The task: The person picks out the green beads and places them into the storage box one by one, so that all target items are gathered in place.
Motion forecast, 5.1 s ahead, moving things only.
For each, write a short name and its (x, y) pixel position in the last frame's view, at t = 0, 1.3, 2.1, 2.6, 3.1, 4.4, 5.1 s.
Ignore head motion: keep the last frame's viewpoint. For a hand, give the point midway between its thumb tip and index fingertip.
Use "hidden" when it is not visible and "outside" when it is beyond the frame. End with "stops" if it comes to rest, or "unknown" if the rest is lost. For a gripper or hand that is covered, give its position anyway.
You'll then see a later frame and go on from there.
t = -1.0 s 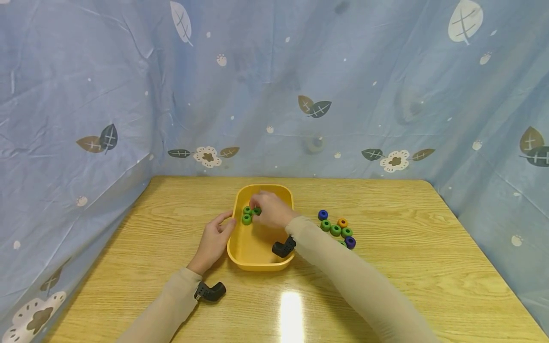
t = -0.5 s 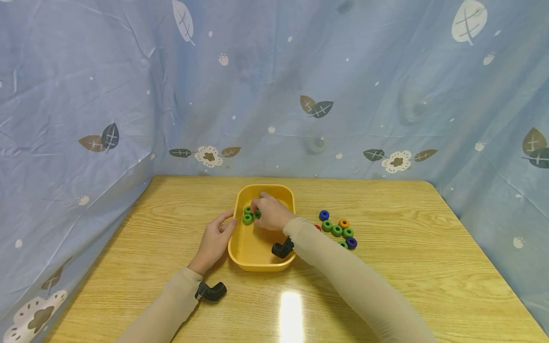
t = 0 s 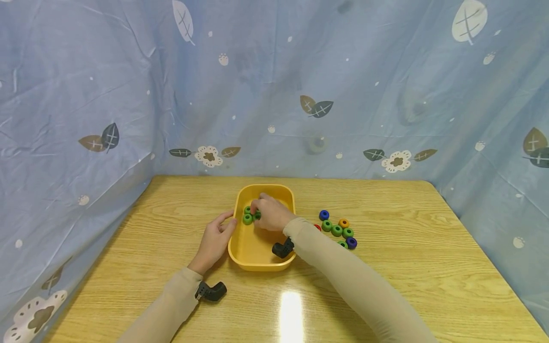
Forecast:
right hand: (253, 221) (264, 206) (291, 208) (313, 218) (323, 222) (325, 228) (324, 229)

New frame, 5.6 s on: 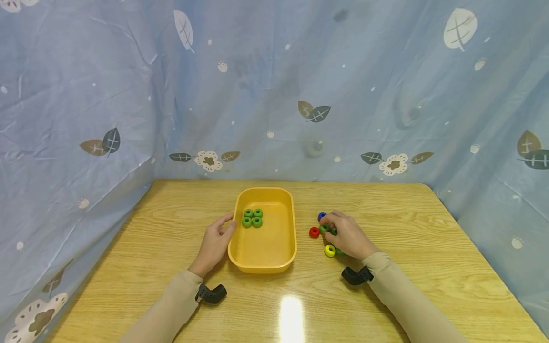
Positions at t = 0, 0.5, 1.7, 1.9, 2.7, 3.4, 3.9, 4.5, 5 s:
green bead: (324, 229) (322, 224) (299, 219) (289, 219) (256, 221) (248, 224) (247, 227) stops
right hand: (323, 231) (321, 227) (299, 222) (288, 221) (254, 224) (245, 229) (244, 233) (246, 227) (256, 213)

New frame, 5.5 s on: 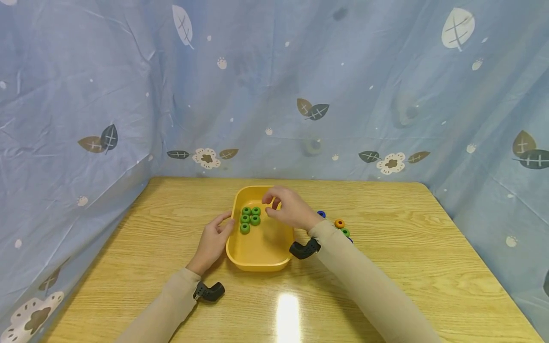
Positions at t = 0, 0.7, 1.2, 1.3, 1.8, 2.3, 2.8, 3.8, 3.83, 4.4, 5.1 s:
yellow plastic storage box: (261, 229) (261, 229) (261, 229) (261, 229) (261, 229) (261, 229) (261, 231) (260, 239) stops
left hand: (234, 216) (234, 217) (234, 216) (234, 216) (235, 217) (234, 218) (234, 219) (232, 227) (233, 227) (232, 235) (234, 234)
right hand: (264, 209) (290, 217) (316, 222) (320, 224) (332, 227) (332, 231) (332, 233) (331, 232) (331, 232) (332, 229) (330, 226)

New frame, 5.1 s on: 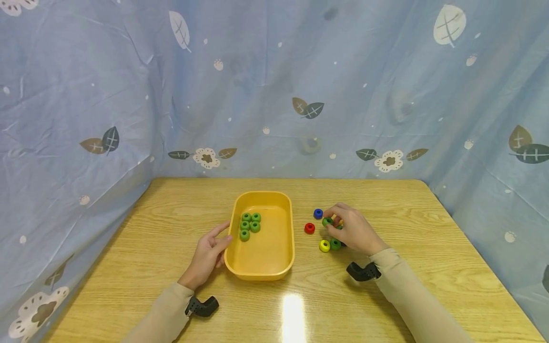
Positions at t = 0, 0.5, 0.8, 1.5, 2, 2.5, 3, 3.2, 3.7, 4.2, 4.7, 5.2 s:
green bead: (327, 222) (317, 221) (303, 221) (267, 217) (256, 218) (254, 225) (255, 230) (255, 230) (255, 230) (255, 235) stops
right hand: (326, 223) (316, 223) (302, 222) (265, 220) (252, 220) (249, 230) (253, 236) (253, 236) (252, 235) (252, 227) (264, 218) (285, 217)

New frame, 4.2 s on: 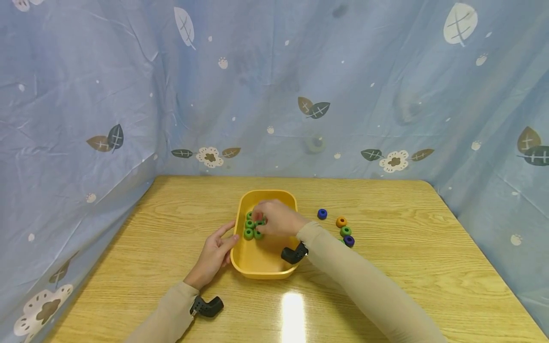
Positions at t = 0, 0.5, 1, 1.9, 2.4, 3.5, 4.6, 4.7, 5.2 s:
right hand: (256, 226) (269, 218) (290, 217) (328, 219) (337, 234) (337, 248) (339, 252) stops

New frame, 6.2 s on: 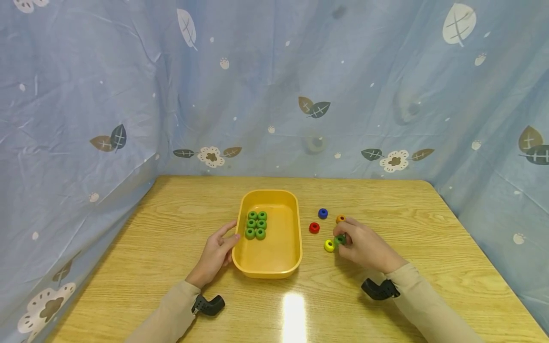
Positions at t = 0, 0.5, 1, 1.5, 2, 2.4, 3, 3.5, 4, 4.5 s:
green bead: (340, 239) (321, 233) (297, 227) (275, 227) (257, 230) (248, 237) (248, 242) stops
right hand: (339, 244) (320, 237) (296, 231) (272, 230) (254, 236) (246, 242) (249, 243) (252, 233) (264, 223) (286, 222)

